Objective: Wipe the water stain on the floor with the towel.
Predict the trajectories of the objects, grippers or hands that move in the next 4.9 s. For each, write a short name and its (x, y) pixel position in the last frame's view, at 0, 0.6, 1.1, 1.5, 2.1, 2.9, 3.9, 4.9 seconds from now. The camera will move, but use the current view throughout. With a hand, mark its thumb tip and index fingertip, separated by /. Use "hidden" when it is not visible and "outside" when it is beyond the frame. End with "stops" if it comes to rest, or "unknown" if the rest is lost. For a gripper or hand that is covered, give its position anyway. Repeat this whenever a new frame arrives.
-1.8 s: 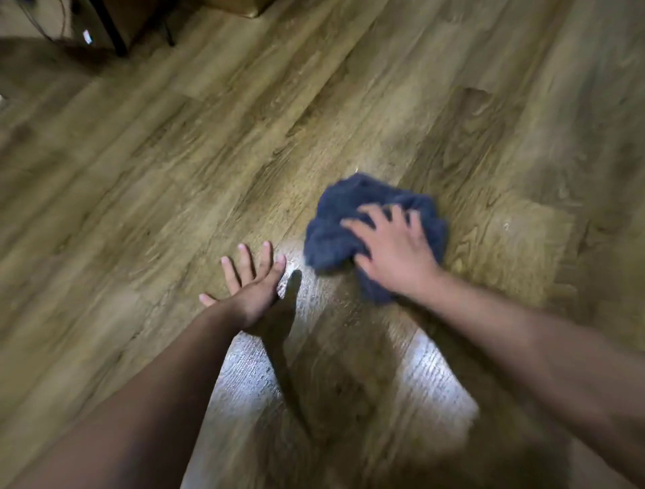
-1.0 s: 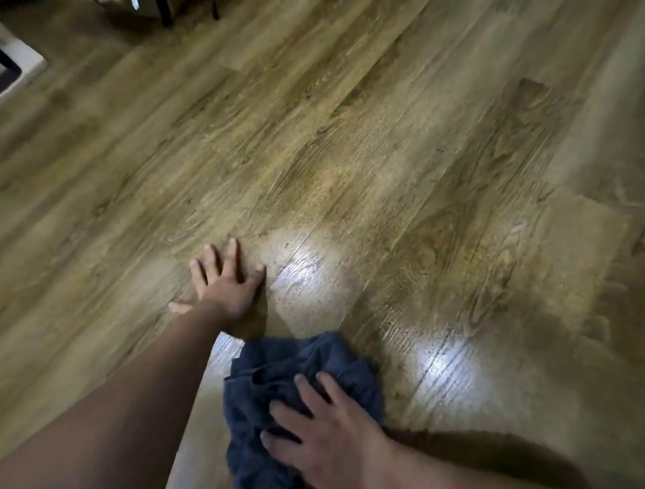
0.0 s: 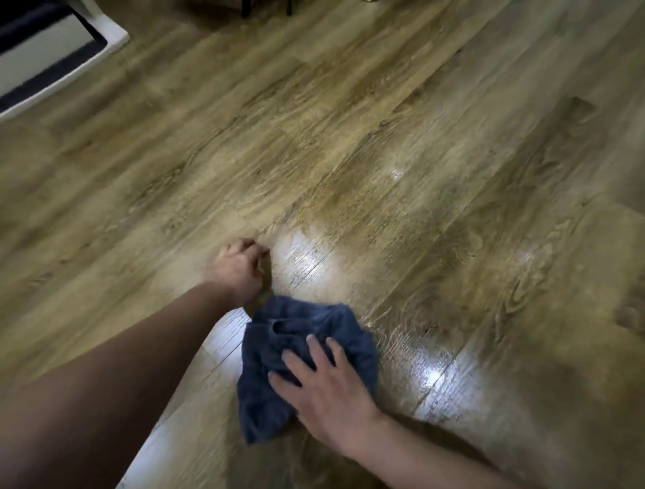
blue towel: (302, 361) (364, 181) (274, 311) (267, 290) (315, 223) (343, 361) (307, 251) (261, 343)
right hand: (300, 414)/(280, 382) (346, 193)/(347, 169) (259, 353)/(243, 327) (260, 309)/(239, 292) (300, 245)/(293, 220) (388, 293)/(383, 287) (278, 272)/(280, 228) (245, 379)/(232, 332)

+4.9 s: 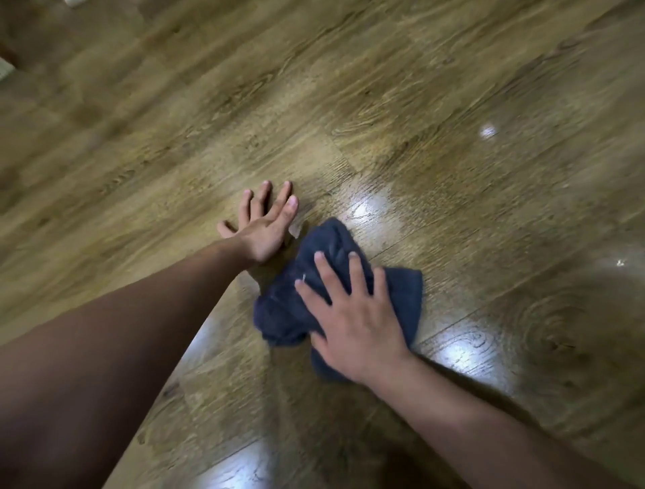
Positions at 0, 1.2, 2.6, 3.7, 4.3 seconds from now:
blue towel: (338, 300) (336, 291) outside outside outside
left hand: (295, 198)/(291, 180) (267, 167)/(262, 168) (441, 331)/(491, 284) (508, 360)/(524, 272) outside
right hand: (314, 333)/(308, 280) (309, 322)/(305, 272) outside outside outside

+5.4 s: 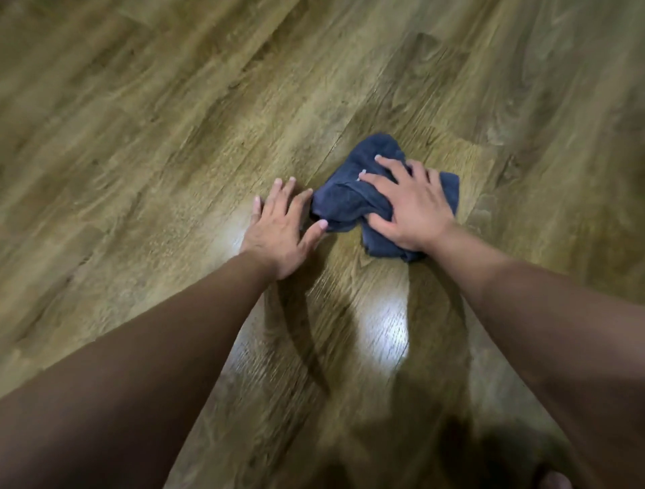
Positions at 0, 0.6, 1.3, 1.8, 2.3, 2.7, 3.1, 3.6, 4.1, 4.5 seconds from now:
blue towel: (386, 198) (412, 111) (280, 232) (226, 233) (239, 129) (220, 150) (86, 326) (68, 208) (104, 130) (18, 237)
left hand: (322, 219)/(306, 189) (308, 189)/(292, 165) (172, 221)/(174, 216) (126, 240)/(125, 248) (134, 240)/(129, 248) (141, 239)/(133, 245) (16, 228)/outside outside outside outside
right hand: (368, 215)/(364, 174) (386, 112)/(405, 84) (255, 259)/(256, 214) (214, 256)/(195, 219) (216, 141)/(226, 108) (196, 164)/(203, 129) (63, 365)/(47, 330) (59, 230)/(38, 201) (84, 148)/(86, 117) outside

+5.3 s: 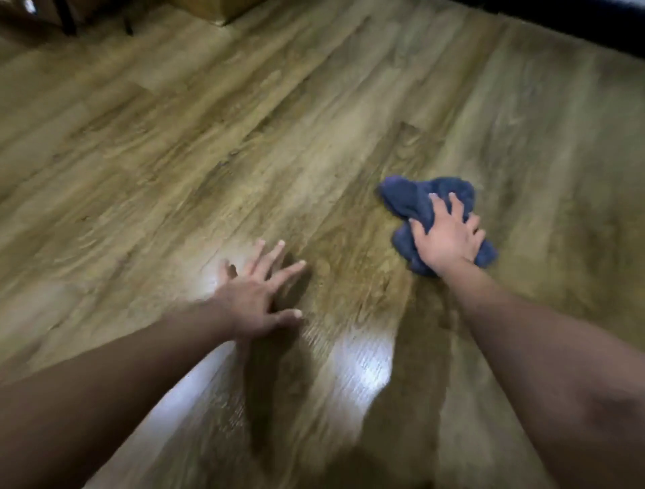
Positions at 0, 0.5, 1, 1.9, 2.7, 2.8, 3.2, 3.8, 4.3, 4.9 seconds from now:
blue towel: (436, 220) (442, 278) (325, 424) (348, 424) (466, 309) (460, 316) (309, 476) (493, 363) (470, 450) (431, 456)
left hand: (304, 312)/(302, 260) (336, 299)/(333, 269) (326, 317)/(328, 278) (333, 332)/(317, 321) (323, 357)/(320, 332) (322, 356)/(319, 332) (333, 347)/(321, 323) (348, 401)/(355, 346) (388, 394)/(406, 375) (319, 379)/(337, 350)
right hand: (414, 219)/(434, 197) (412, 285)/(430, 255) (335, 463)/(303, 413) (335, 472)/(325, 408) (445, 318)/(461, 286) (433, 327)/(450, 293) outside/(287, 472) (485, 389)/(482, 342) (439, 474)/(453, 418) outside/(409, 434)

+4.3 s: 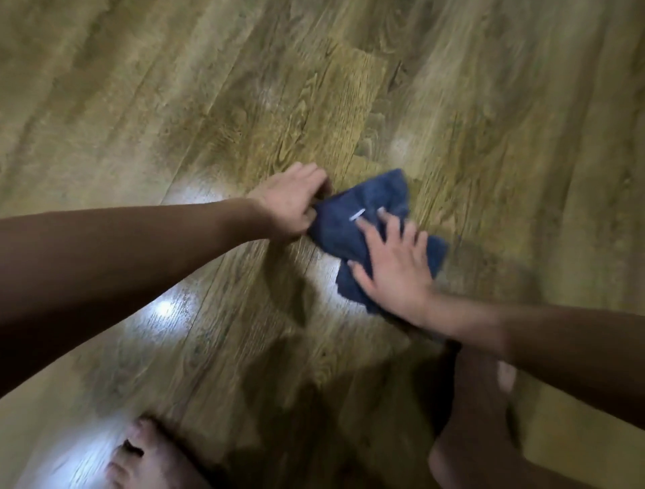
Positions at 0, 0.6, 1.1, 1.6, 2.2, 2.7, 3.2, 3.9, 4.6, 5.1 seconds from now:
blue towel: (377, 240) (346, 250) (356, 159) (171, 284) (187, 336) outside (54, 363) (204, 356) (183, 265) (363, 205)
left hand: (306, 208)/(321, 192) (244, 206)/(259, 184) (187, 195)/(204, 172) (64, 289)/(76, 243) outside outside outside (70, 335)/(19, 267) (47, 279)/(36, 221) (152, 277)/(141, 209)
right hand: (353, 262)/(364, 220) (360, 269)/(329, 240) (329, 168)/(351, 141) (156, 323)/(141, 272) (199, 367)/(174, 335) outside (69, 397)/(38, 369) (224, 383)/(186, 361) (176, 296)/(173, 258) (342, 210)/(369, 196)

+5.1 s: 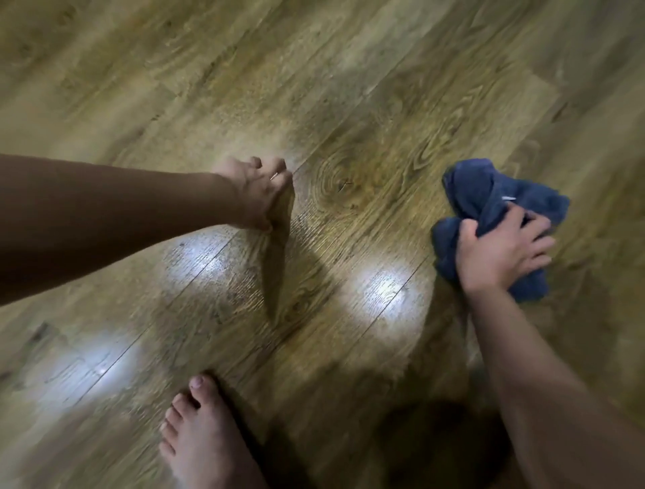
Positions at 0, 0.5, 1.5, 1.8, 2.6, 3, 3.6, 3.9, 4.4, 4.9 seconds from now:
blue towel: (496, 227) (287, 276) (297, 243) (295, 248) (287, 130) (333, 153) (475, 152) (389, 132) (400, 87) (631, 175)
left hand: (279, 228)/(289, 165) (239, 234)/(244, 181) (231, 172)/(224, 131) (253, 182)/(231, 134) (254, 201)/(233, 140) (265, 205)/(241, 129) (356, 133)/(348, 115) (335, 121)/(326, 118) (350, 122)/(336, 118) (356, 133)/(337, 126)
right hand: (472, 225)/(504, 220) (267, 315)/(275, 273) (290, 275)/(284, 233) (297, 276)/(284, 241) (267, 149)/(279, 121) (320, 170)/(329, 141) (449, 158)/(473, 139) (368, 147)/(376, 115) (387, 98)/(396, 69) (611, 169)/(644, 163)

